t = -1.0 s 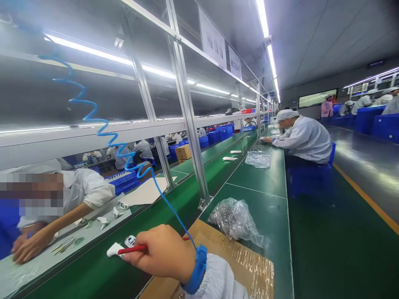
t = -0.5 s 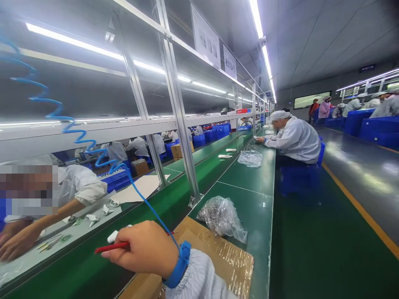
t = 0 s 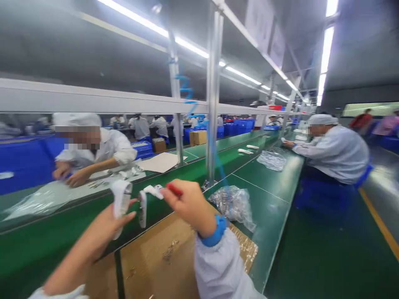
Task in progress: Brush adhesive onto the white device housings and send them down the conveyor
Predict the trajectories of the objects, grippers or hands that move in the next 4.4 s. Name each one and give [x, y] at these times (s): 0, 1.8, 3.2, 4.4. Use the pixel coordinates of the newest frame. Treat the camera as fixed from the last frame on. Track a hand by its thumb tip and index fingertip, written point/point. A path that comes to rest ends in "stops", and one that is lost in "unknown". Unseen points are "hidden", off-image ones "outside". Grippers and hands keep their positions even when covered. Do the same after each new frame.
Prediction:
red-handled brush: [175, 190] [157, 242] [161, 205] [183, 181]
white device housing: [132, 202] [92, 254] [116, 257] [105, 247]
left hand: [143, 204]/[139, 199] [94, 230]/[107, 229] [114, 234]/[130, 232] [97, 231]/[104, 228]
right hand: [160, 192]/[169, 200] [138, 232]/[139, 253] [153, 191]/[151, 215] [166, 181]/[168, 194]

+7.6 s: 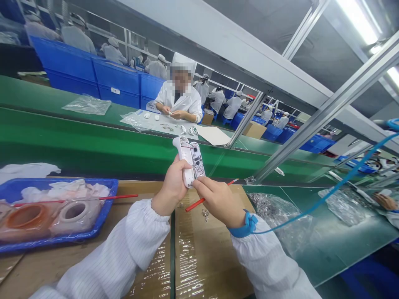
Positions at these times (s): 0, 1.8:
red-handled brush: [211, 196] [263, 180]
right hand: [204, 187]/[192, 184] [246, 171]/[242, 167]

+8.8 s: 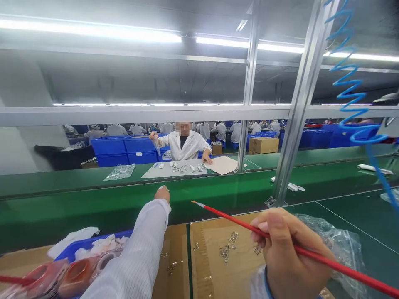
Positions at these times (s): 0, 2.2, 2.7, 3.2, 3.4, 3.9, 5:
red-handled brush: [287, 246] hidden [189, 268] [255, 223] [235, 205] [230, 241] [226, 238]
white device housing: hidden [160, 224] [159, 221] [142, 210] [140, 211] [141, 211] [148, 212]
left hand: [174, 188]/[171, 187] [158, 214]/[152, 207] [157, 214]/[154, 207] [145, 203]/[135, 199] [143, 204]/[134, 198] [144, 203]/[136, 199] [149, 205]/[142, 198]

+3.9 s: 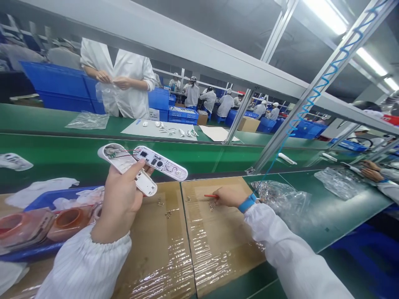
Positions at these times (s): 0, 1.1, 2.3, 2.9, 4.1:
red-handled brush: [216, 196] [214, 194] [214, 196] [215, 186] [190, 220]
white device housing: [143, 166] [150, 168] [157, 171] [159, 171] [161, 178]
left hand: [147, 159]/[136, 153] [154, 161]/[142, 153] [158, 164]/[149, 158] [159, 166]/[152, 159] [163, 172]/[155, 166]
right hand: [213, 201]/[217, 199] [207, 203]/[209, 198] [206, 201]/[209, 198] [217, 189]/[213, 192] [180, 207]/[167, 210]

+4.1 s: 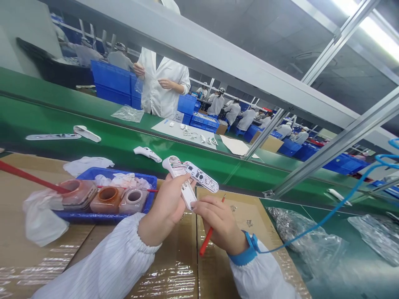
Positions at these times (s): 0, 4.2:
red-handled brush: [211, 228] [336, 266]
white device housing: [189, 179] [282, 182]
white device housing: [148, 154] [205, 180]
left hand: [191, 173]/[184, 166] [217, 172]/[202, 157]
right hand: [202, 211]/[191, 211] [375, 271]/[321, 261]

